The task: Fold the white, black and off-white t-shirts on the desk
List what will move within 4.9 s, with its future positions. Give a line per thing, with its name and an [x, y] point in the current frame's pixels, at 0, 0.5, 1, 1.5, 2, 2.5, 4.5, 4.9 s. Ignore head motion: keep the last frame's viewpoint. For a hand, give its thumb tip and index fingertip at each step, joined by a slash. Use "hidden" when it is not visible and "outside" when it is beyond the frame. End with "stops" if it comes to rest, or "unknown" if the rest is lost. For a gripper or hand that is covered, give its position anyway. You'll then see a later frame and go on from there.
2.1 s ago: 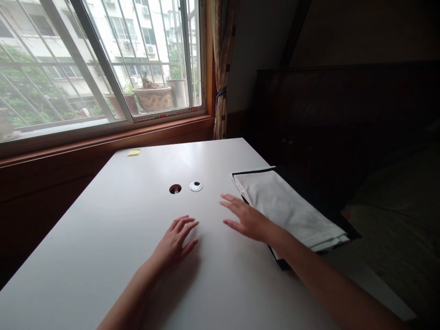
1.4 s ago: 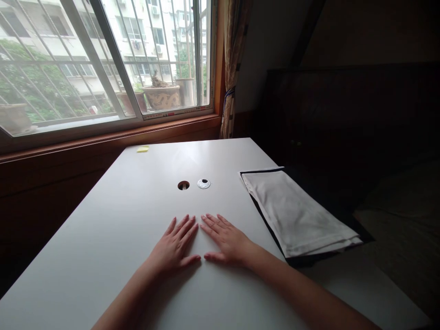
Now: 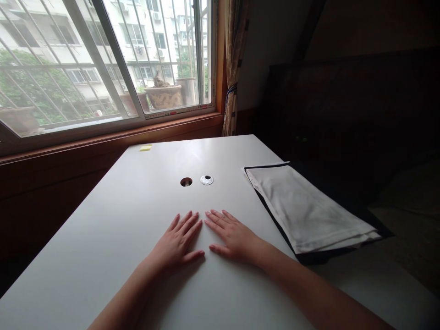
white t-shirt: [306, 210] [306, 210] [306, 210] [306, 210] [306, 210] [306, 210] [205, 202] [198, 218]

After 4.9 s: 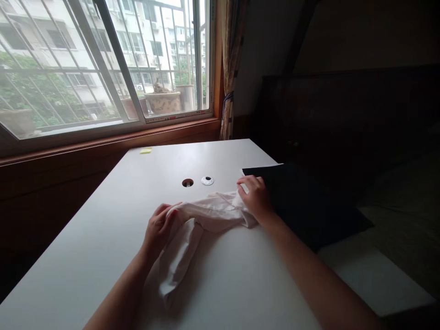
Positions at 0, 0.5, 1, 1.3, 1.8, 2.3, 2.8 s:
white t-shirt: [201, 215] [195, 225] [197, 228] [190, 225] [219, 228] [198, 219] [207, 255]
left hand: [175, 211]/[181, 210] [175, 209]/[180, 215] [176, 210]/[176, 215] [146, 199]/[148, 202] [198, 230]/[199, 226] unknown
right hand: [240, 187]/[236, 187] [206, 222]/[201, 209] [212, 212]/[208, 215] [226, 201]/[221, 200] [244, 193]/[240, 191] [255, 192]/[250, 191] [237, 201]/[234, 221]

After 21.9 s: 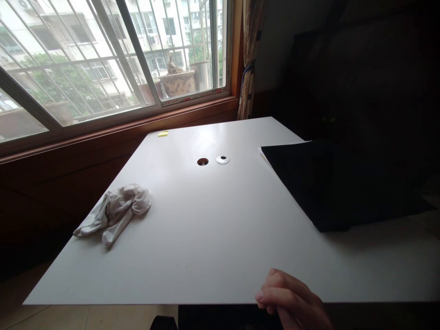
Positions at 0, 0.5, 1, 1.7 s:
white paper tissue: hidden hidden [287, 312] [249, 271]

